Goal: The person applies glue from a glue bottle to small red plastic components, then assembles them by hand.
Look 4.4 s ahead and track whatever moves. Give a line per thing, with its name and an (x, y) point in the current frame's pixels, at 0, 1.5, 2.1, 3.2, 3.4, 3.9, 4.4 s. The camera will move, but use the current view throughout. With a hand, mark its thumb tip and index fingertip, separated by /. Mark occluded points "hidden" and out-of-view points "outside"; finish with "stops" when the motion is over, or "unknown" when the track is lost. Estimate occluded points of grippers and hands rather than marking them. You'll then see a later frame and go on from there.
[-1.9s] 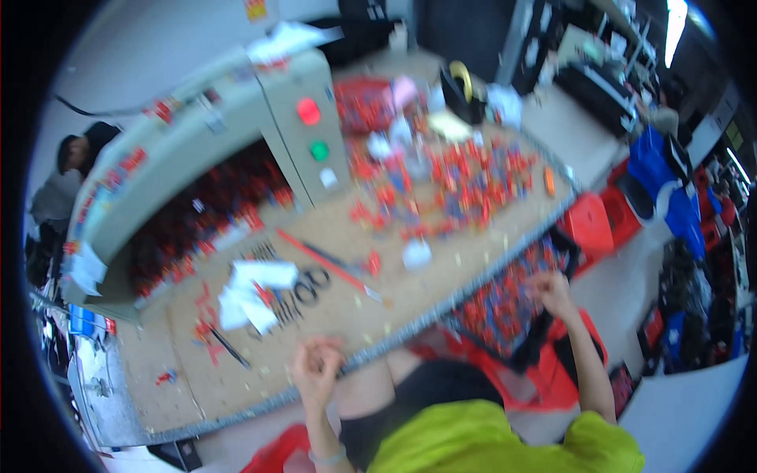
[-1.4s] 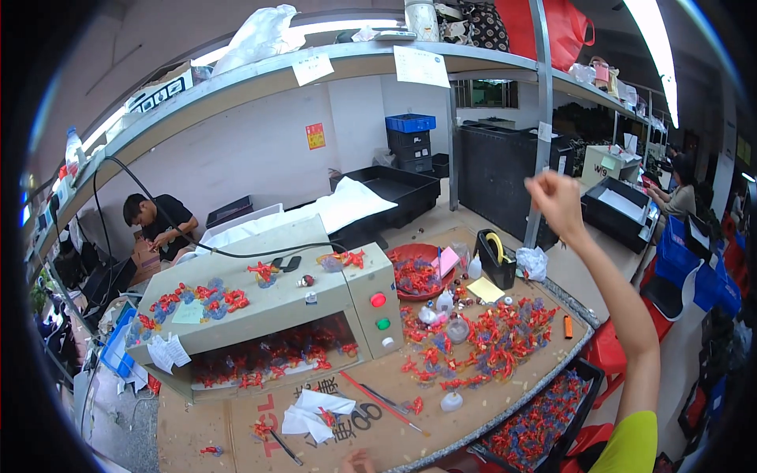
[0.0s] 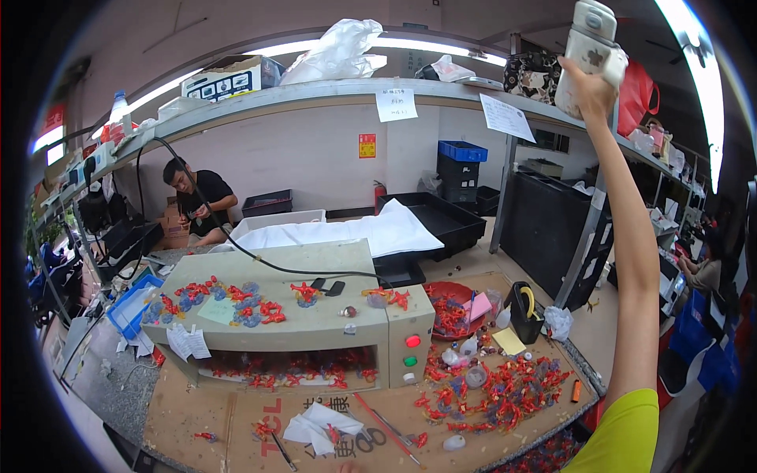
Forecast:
white flip-top thermos bottle: (589, 61) outside outside stops
left hand: outside/(355, 464) (253, 460)/(330, 454) (270, 466)/(323, 467) (275, 466)/outside stops
right hand: (565, 65)/(597, 62) outside outside outside outside outside outside

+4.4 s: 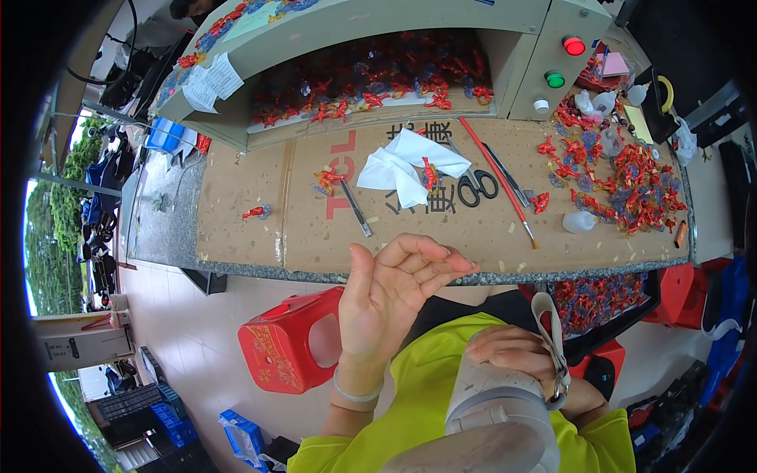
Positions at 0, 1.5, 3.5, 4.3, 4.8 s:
left hand: (348, 239)/(434, 255) (432, 260)/(410, 230) (426, 249)/(401, 227) (295, 59)/(281, 45) (284, 54)/(269, 45)

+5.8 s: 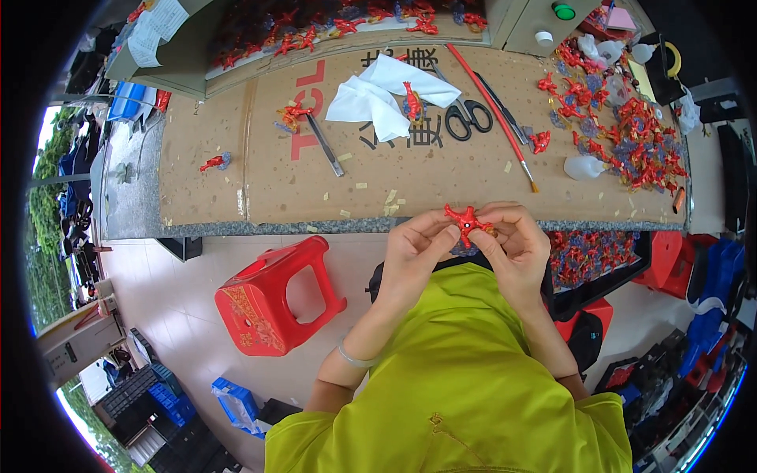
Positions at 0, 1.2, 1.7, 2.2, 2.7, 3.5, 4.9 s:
small red plastic figurine with blue base: (467, 225) (472, 234) (484, 235) (476, 242) (485, 236) (477, 222) (470, 221)
left hand: (454, 232)/(457, 208) (472, 246)/(450, 206) (481, 250)/(456, 211) (461, 209)/(475, 224) (462, 212)/(478, 214) (475, 236)/(455, 187) (464, 225)/(465, 188)
right hand: (479, 231)/(482, 211) (485, 217)/(483, 224) (492, 214)/(487, 230) (489, 223)/(488, 225) (499, 217)/(492, 219) (501, 214)/(493, 202) (571, 173)/(589, 165)

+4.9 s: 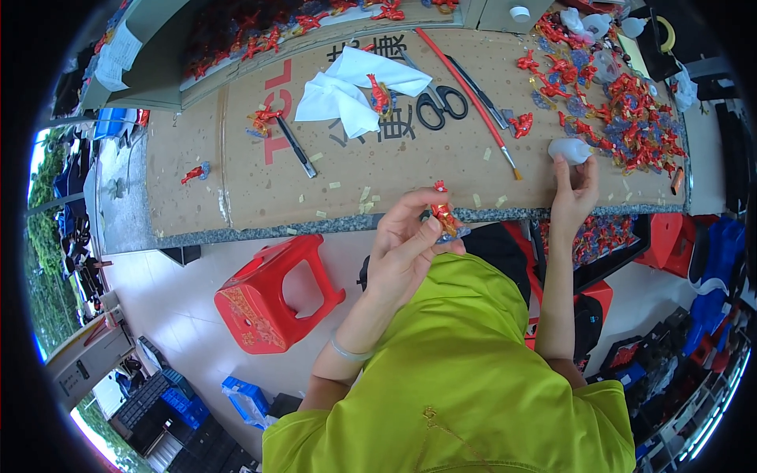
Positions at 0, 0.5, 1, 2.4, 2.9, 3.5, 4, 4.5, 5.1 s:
small red plastic figurine with blue base: (444, 218) (444, 219) (444, 227) (434, 216) (444, 223) (462, 250) (460, 253) (456, 249) (451, 240)
small translucent white glue bottle: (570, 150) (537, 228) (530, 243) (570, 176) (561, 174) stops
left hand: (437, 222)/(437, 182) (442, 224)/(447, 180) (441, 235)/(447, 186) (435, 223)/(423, 176) (445, 234)/(431, 215) (460, 262)/(452, 240) (458, 268)/(448, 248) (455, 258)/(445, 242) (448, 244)/(441, 230)
right hand: (558, 156)/(579, 146) (531, 243)/(540, 205) (512, 257)/(533, 224) (564, 186)/(568, 158) (576, 199)/(609, 181) (491, 246)/(492, 234) (489, 251)/(490, 239) (485, 247)/(484, 235) (479, 234)/(477, 222)

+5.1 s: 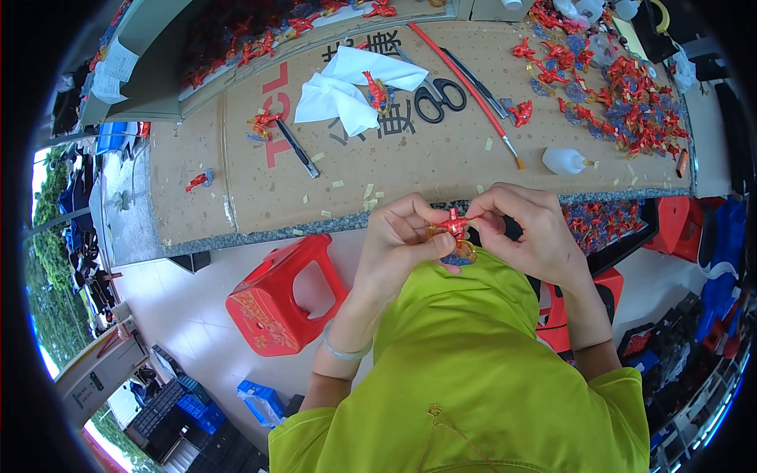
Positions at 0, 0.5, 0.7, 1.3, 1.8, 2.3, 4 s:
small red plastic figurine with blue base: (455, 233) (451, 228) (454, 232) (457, 261) (453, 244) stops
left hand: (453, 238)/(445, 223) (451, 234)/(440, 218) (455, 241)/(442, 225) (457, 276)/(446, 258) (453, 254)/(442, 236) stops
right hand: (484, 225)/(481, 213) (480, 224)/(479, 211) (483, 227)/(484, 215) (489, 250)/(490, 240) (485, 237)/(482, 225) (483, 233)/(479, 221) unknown

